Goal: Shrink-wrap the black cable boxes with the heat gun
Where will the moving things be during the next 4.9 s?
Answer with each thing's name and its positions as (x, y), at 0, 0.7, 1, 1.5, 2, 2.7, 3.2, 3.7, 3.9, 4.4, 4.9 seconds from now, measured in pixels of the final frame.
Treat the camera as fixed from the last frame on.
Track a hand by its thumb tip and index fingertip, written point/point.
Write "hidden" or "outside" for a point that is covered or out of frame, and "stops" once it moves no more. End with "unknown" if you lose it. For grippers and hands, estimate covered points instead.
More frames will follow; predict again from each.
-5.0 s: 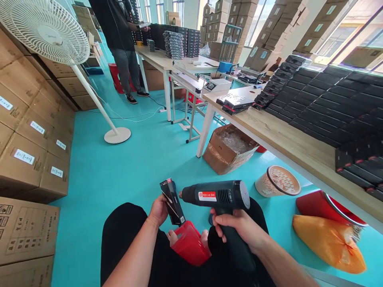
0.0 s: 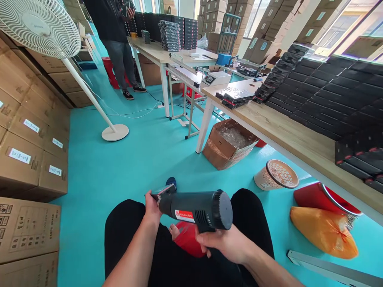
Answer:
black heat gun with red label: (199, 210) (228, 196) (233, 201) (227, 193) (213, 173) (239, 201) (233, 186) (212, 189) (225, 181) (205, 192) (225, 183)
black cable box: (163, 192) (165, 192) (168, 192) (175, 198) (176, 200) (175, 191) (181, 190) (174, 192) (182, 190) (170, 190) (181, 188)
left hand: (154, 189)/(161, 185) (160, 188)/(164, 183) (162, 190)/(165, 184) (169, 191)/(174, 187) (171, 193)/(177, 188) (171, 192)/(171, 185) (177, 194)/(179, 187) (174, 194)/(178, 186) stops
right hand: (199, 229)/(205, 239) (226, 215)/(219, 214) (231, 223)/(224, 220) (221, 213)/(218, 212) (214, 197)/(212, 195) (232, 218)/(228, 217) (232, 204)/(228, 202) (210, 211)/(209, 207) (216, 201)/(215, 200) (208, 211)/(206, 207) (215, 203)/(215, 201)

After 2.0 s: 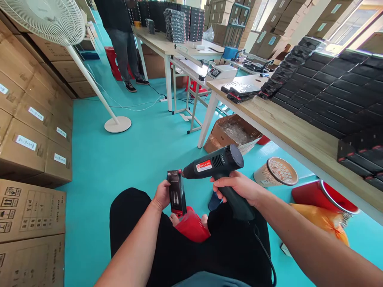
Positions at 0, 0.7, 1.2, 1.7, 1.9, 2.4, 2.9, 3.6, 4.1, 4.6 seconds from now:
black heat gun with red label: (215, 164) (238, 193) (234, 178) (213, 180) (226, 174) (207, 183) (226, 175) (221, 170) (211, 197) (222, 199)
black cable box: (177, 191) (176, 183) (182, 182) (175, 184) (183, 182) (171, 182) (182, 180) (176, 182) (170, 186) (170, 185)
left hand: (172, 184)/(178, 180) (172, 184)/(172, 176) (178, 186)/(180, 179) (175, 186)/(179, 179) (174, 186)/(178, 178) (176, 185)/(178, 178) (175, 184)/(177, 177) (172, 184)/(175, 178) (165, 181)/(169, 178) (162, 179)/(166, 177)
right hand: (215, 187)/(214, 186) (232, 208)/(227, 208) (232, 194)/(228, 193) (211, 199)/(210, 197) (217, 191)/(216, 191) (209, 200)/(207, 196) (216, 193)/(215, 192) (216, 187)/(214, 187) (215, 220)/(216, 221) (215, 223)/(218, 227)

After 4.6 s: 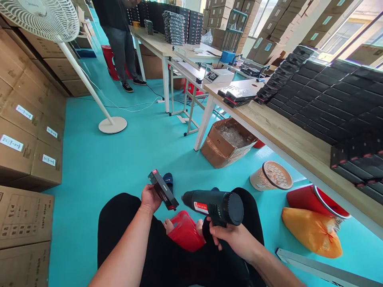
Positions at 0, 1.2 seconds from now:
black heat gun with red label: (215, 206) (206, 170)
black cable box: (163, 190) (167, 199)
left hand: (155, 184)/(159, 181) (163, 182)/(174, 184)
right hand: (208, 232)/(211, 236) (195, 188)/(196, 185)

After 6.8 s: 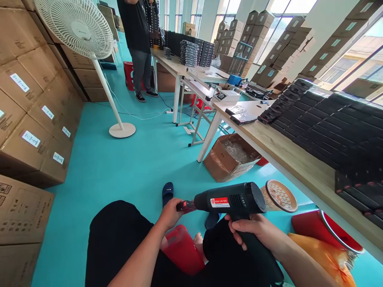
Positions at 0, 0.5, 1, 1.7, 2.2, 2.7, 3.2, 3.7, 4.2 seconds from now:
black heat gun with red label: (231, 200) (242, 199) (244, 218) (230, 227) (212, 198) (217, 228) (226, 199) (211, 221) (226, 201)
black cable box: (185, 206) (187, 205) (170, 199) (172, 203) (176, 210) (169, 208) (175, 208) (171, 197) (176, 207)
left hand: (188, 211)/(186, 206) (190, 210)/(188, 203) (166, 189)/(172, 191) (175, 190)/(173, 194) (176, 189)/(180, 194) (171, 189)/(173, 191) (170, 191)/(183, 196) (165, 188)/(177, 192) (170, 190)/(180, 196)
right hand: (231, 223)/(228, 223) (243, 216)/(237, 216) (252, 241)/(238, 238) (233, 253)/(225, 248) (208, 219)/(206, 217) (222, 258)/(224, 260) (222, 217)/(215, 216) (214, 242)/(211, 246) (226, 217)/(217, 215)

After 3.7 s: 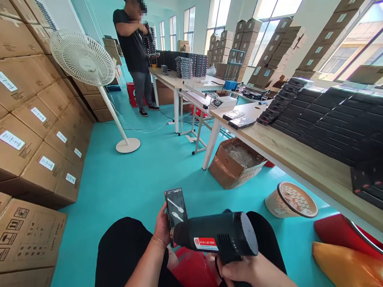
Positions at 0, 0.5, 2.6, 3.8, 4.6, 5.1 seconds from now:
black heat gun with red label: (217, 236) (231, 213) (241, 205) (215, 211) (213, 231) (226, 215)
black cable box: (177, 210) (182, 221) (177, 222) (178, 215) stops
left hand: (170, 201)/(182, 205) (175, 202)/(186, 209) (170, 207)/(181, 208) (170, 203)/(182, 204) (166, 203)/(179, 197) (166, 204)/(179, 200)
right hand: (220, 261)/(219, 265) (232, 232)/(223, 229) (243, 222)/(235, 224) (212, 237)/(216, 249) (222, 258)/(222, 259) (221, 236)/(217, 238)

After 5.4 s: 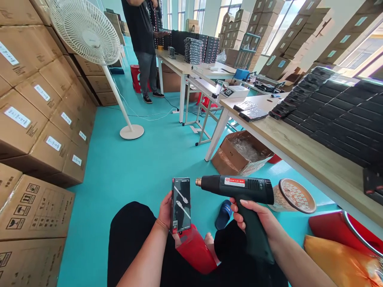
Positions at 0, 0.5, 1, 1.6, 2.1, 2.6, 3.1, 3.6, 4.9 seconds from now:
black heat gun with red label: (242, 189) (225, 176) (214, 181) (220, 187) (222, 212) (226, 209) (225, 203) (218, 214) (239, 224)
black cable box: (181, 205) (182, 205) (182, 206) (180, 203) (178, 201) (171, 199) (173, 199) (169, 197) (177, 201)
left hand: (174, 190)/(187, 192) (175, 190)/(186, 194) (175, 190)/(187, 193) (173, 189)/(185, 190) (170, 189)/(184, 188) (161, 191)/(170, 188) (162, 192)/(169, 191) (160, 193)/(169, 191) (173, 200)/(174, 196)
right hand: (239, 200)/(232, 200) (216, 192)/(212, 192) (208, 207)/(207, 206) (221, 214)/(218, 211) (229, 240)/(228, 240) (220, 232)/(219, 236) (216, 226)/(219, 238) (217, 235)/(222, 251) (236, 246)/(230, 247)

